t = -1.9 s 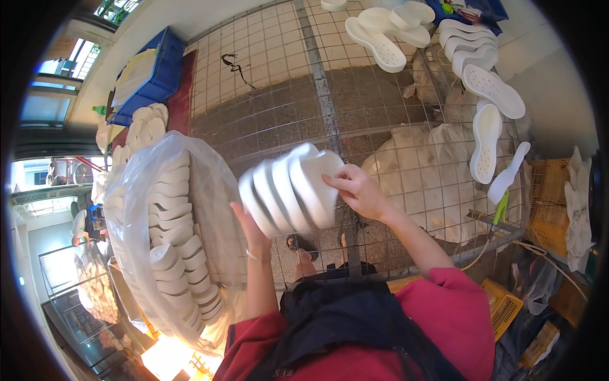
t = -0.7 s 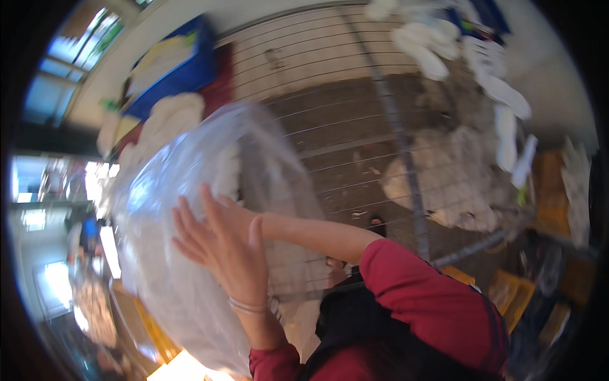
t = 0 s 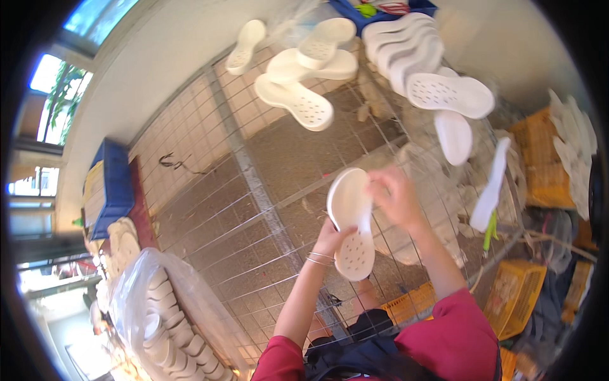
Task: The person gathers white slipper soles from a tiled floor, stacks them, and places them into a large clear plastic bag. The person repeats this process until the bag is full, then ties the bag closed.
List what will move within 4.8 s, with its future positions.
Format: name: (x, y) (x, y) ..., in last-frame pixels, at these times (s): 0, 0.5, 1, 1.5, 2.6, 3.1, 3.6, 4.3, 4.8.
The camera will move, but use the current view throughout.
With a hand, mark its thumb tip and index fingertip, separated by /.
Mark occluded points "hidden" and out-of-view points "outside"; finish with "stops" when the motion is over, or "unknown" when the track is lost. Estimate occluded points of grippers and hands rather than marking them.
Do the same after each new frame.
large clear plastic bag: (171, 324) (171, 324) (171, 324) (171, 324) (175, 335) (155, 341) (168, 330) (148, 375) (170, 347)
white slipper sole: (352, 224) (266, 175) (257, 184) (257, 203) hidden hidden hidden hidden hidden
white slipper sole: (325, 41) (266, 97) (237, 188) (250, 210) hidden hidden hidden hidden hidden
white slipper sole: (294, 101) (294, 101) (294, 101) (294, 101) (294, 101) (294, 101) (296, 126) hidden hidden
white slipper sole: (310, 67) (310, 67) (302, 72) (233, 230) hidden hidden hidden hidden hidden
white slipper sole: (245, 47) (245, 47) (245, 47) (242, 58) (243, 282) hidden hidden hidden hidden
left hand: (355, 226)/(351, 214) (239, 173)/(262, 169) (222, 191)/(238, 186) (212, 232)/(223, 223) (178, 327)/(151, 316) (130, 314)/(124, 303) (186, 357)/(147, 348) outside outside
right hand: (370, 185)/(374, 168) (286, 142)/(274, 130) (314, 90)/(313, 56) (237, 78)/(238, 63) (243, 287)/(218, 252) (132, 326)/(118, 309) (320, 143)/(308, 121) (142, 355)/(145, 356) (218, 335)/(221, 330)

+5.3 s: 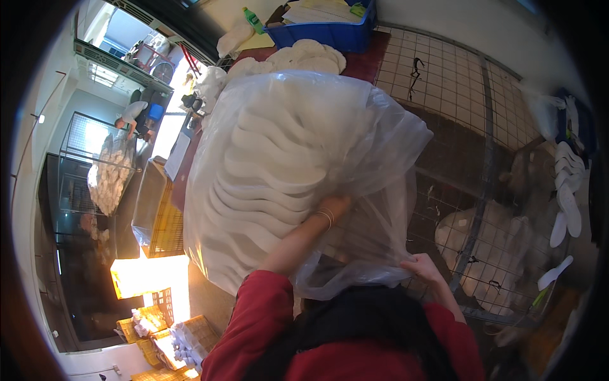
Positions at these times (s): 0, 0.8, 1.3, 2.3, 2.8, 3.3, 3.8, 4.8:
large clear plastic bag: (295, 181) (312, 170) (299, 181) (279, 185) (272, 185) (274, 171) (263, 165) (269, 181)
left hand: (351, 206)/(349, 198) (364, 213)/(384, 189) (243, 127)/(248, 123) (314, 183)/(319, 179) (321, 155)/(327, 167) (221, 108)/(214, 124) (204, 115)/(202, 125) (311, 186)/(324, 175)
right hand: (401, 264)/(404, 268) (339, 181)/(335, 163) (419, 207)/(411, 213) (330, 209)/(326, 201) (323, 196)/(321, 192) (235, 182)/(236, 191) (288, 210)/(286, 218) (321, 195)/(323, 193)

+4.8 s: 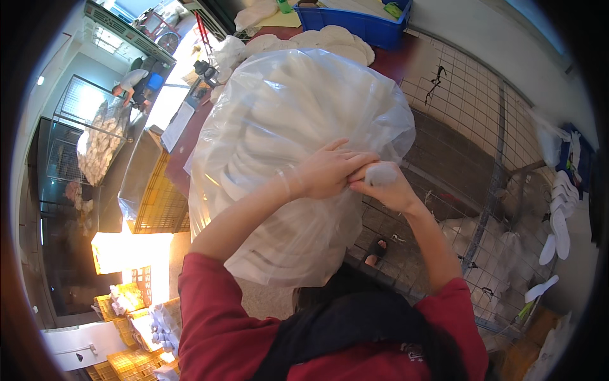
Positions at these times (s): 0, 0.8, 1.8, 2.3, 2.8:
large clear plastic bag: (290, 162) (289, 160) (314, 184) (296, 186) (261, 190)
left hand: (346, 173)/(361, 163) (363, 161)/(358, 157) (327, 272)/(340, 261) (379, 277)/(374, 262) (317, 219)/(300, 198)
right hand: (356, 183)/(355, 182) (372, 183)/(376, 172) (479, 135)/(473, 140) unknown

